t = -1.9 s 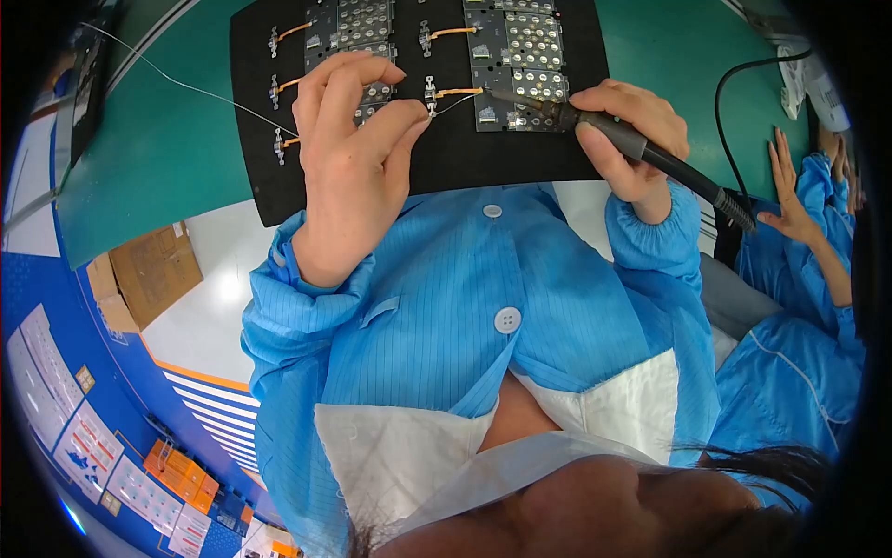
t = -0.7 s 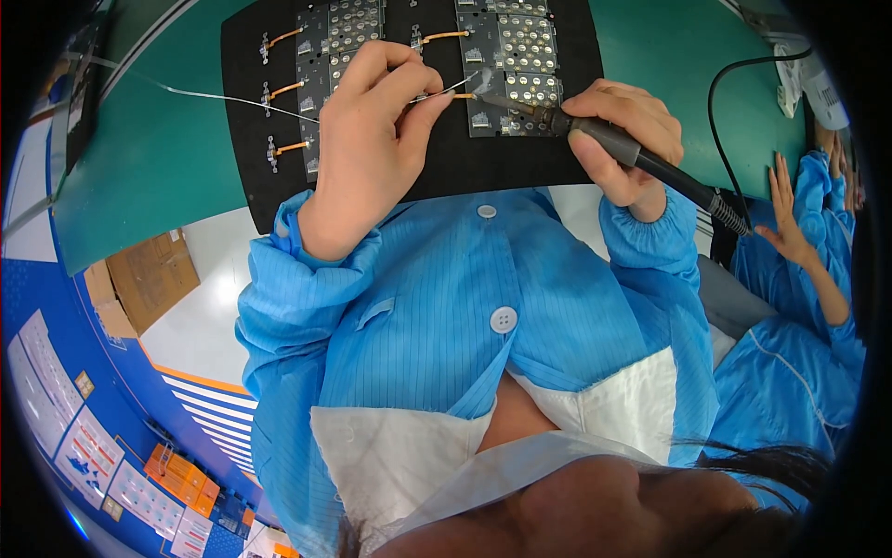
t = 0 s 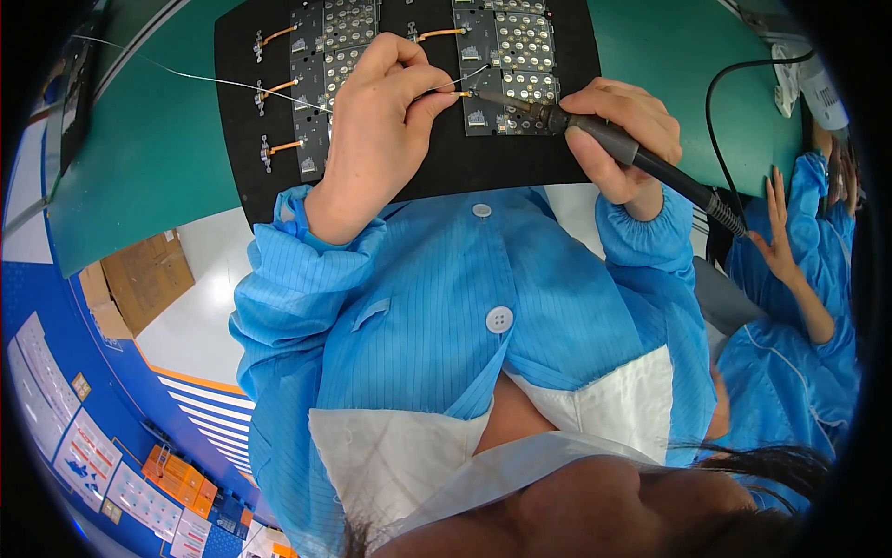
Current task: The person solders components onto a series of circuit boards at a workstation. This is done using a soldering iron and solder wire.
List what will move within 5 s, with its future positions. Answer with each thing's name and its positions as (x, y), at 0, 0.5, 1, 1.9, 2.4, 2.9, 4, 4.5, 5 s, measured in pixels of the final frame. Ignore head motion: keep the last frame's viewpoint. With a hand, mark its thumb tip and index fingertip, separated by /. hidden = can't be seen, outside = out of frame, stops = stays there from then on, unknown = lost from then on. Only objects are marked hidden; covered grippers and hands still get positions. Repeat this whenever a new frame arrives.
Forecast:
soldering iron: (615, 142) (615, 145) (616, 144) (679, 19) (614, 94) (600, 94) stops
solder wire: (307, 105) (307, 105) (274, 106) (199, 114) (272, 54) (281, 45) (315, 36) stops
right hand: (566, 132)/(567, 98) (565, 134)/(569, 103) (568, 134)/(571, 103) outside (555, 73)/(559, 45) (542, 76)/(546, 47) (547, 82)/(548, 47) stops

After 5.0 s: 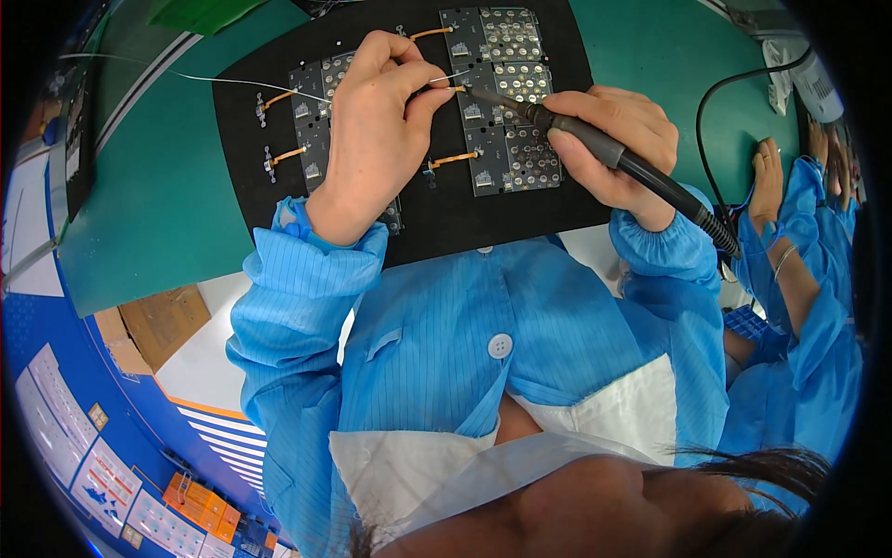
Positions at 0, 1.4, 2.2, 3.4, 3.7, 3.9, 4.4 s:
soldering iron: (602, 145) (621, 104) (560, 115) (591, 131) (594, 134) (595, 136) (578, 135)
solder wire: (318, 98) hidden hidden (117, 94) (108, 104) (130, 70) hidden
black tray of circuit boards: (415, 121) (361, 145) (203, 207) outside (140, 15) outside outside
left hand: (440, 90)/(438, 78) (260, 248)/(263, 251) (181, 299)/(174, 266) (126, 57)/(126, 52) (153, 45)/(138, 62) (167, 35)/(159, 40) (176, 7)/(190, 2)
right hand: (546, 135)/(549, 102) (609, 97)/(597, 68) (538, 130)/(533, 97) (567, 144)/(567, 118) (572, 146)/(570, 120) (571, 148)/(570, 121) (558, 169)/(556, 123)

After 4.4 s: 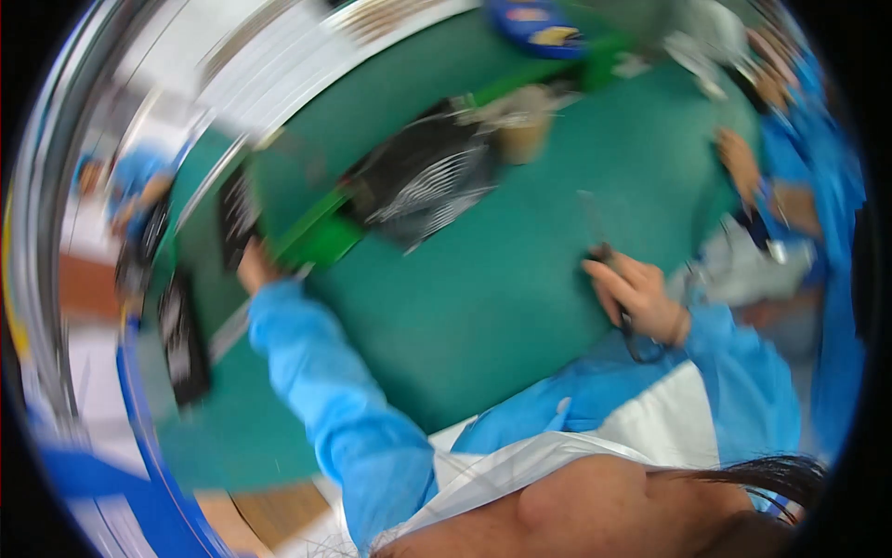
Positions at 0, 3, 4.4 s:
soldering iron: (608, 268) (608, 274) (599, 333)
black tray of circuit boards: (181, 335) (182, 368) (371, 424)
left hand: (252, 237)/(262, 232) (216, 395)/(206, 390) (256, 454)/(244, 431)
right hand: (607, 299)/(590, 269) (608, 299)/(592, 271) (580, 354)/(567, 338)

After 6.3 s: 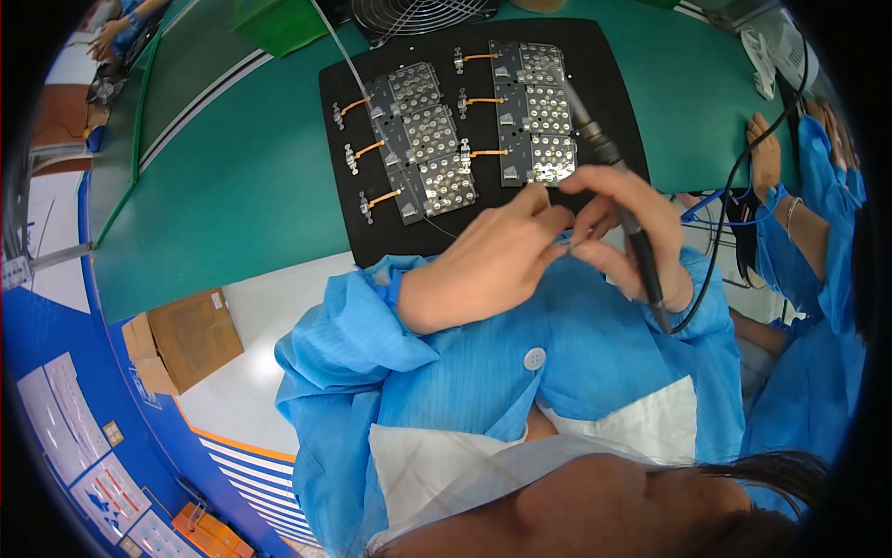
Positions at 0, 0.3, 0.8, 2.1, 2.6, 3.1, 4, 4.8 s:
soldering iron: (613, 170) (609, 160) (606, 107) (465, 107) stops
solder wire: (418, 209) (366, 226) (195, 230) (219, 218) (234, 202) (348, 124) (275, 174) (274, 174)
left hand: (545, 250)/(561, 218) (508, 243)/(518, 216) (285, 172)/(280, 169) (302, 172)/(296, 165) (315, 154)/(310, 145) (362, 135)/(353, 121) stops
right hand: (580, 227)/(581, 169) (579, 205)/(569, 158) (596, 152)/(580, 81) (438, 127)/(414, 95) (440, 127)/(415, 95) (435, 126)/(411, 94) (437, 127)/(414, 93) (440, 126)/(420, 92)

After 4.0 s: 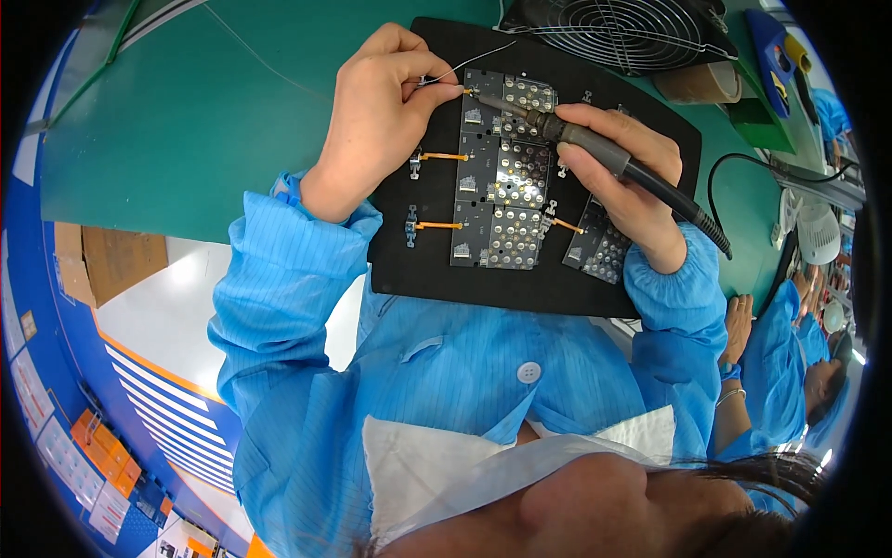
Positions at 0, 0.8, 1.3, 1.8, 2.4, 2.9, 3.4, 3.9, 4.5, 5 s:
soldering iron: (602, 151) (603, 147) (605, 144) (601, 145) (611, 146) (750, 238) (746, 189) (607, 209) (594, 210) (592, 210)
solder wire: (321, 95) (320, 95) (323, 93) (318, 94) (316, 96) (434, 46) (219, 140) (259, 185) (271, 180) (293, 170)
left hand: (450, 90)/(448, 77) (450, 93)/(448, 79) (452, 91)/(449, 77) (447, 89)/(445, 77) (447, 91)/(444, 79) (412, 62)/(404, 58) (346, 104)/(336, 103) (386, 164)/(391, 163) (399, 162)/(403, 159) (422, 154)/(425, 151)
right hand: (562, 152)/(561, 107) (564, 151)/(564, 107) (566, 148)/(566, 104) (561, 150)/(562, 102) (569, 150)/(570, 108) (728, 234)/(744, 195) (729, 158)/(754, 147) (570, 212)/(571, 170) (557, 214)/(555, 173) (556, 217)/(555, 176)

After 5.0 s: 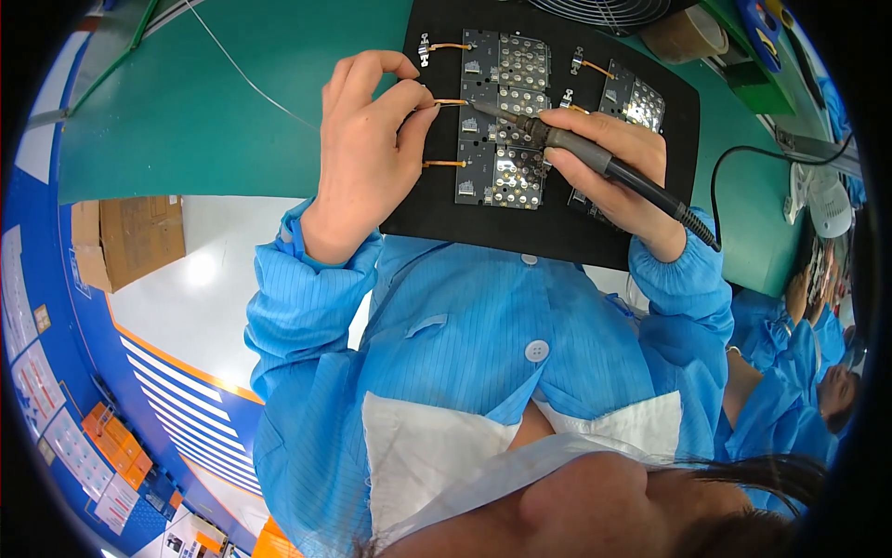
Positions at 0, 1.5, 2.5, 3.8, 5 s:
soldering iron: (587, 151) (591, 147) (591, 145) (724, 166) (585, 214)
solder wire: (301, 121) (316, 111) hidden (423, 75) (281, 154)
left hand: (421, 109)/(421, 103) (442, 101)/(435, 91) unknown
right hand: (552, 160)/(546, 119) (552, 158)/(549, 112) (551, 157)/(549, 109) (707, 159)/(716, 122) (548, 233)/(546, 177)

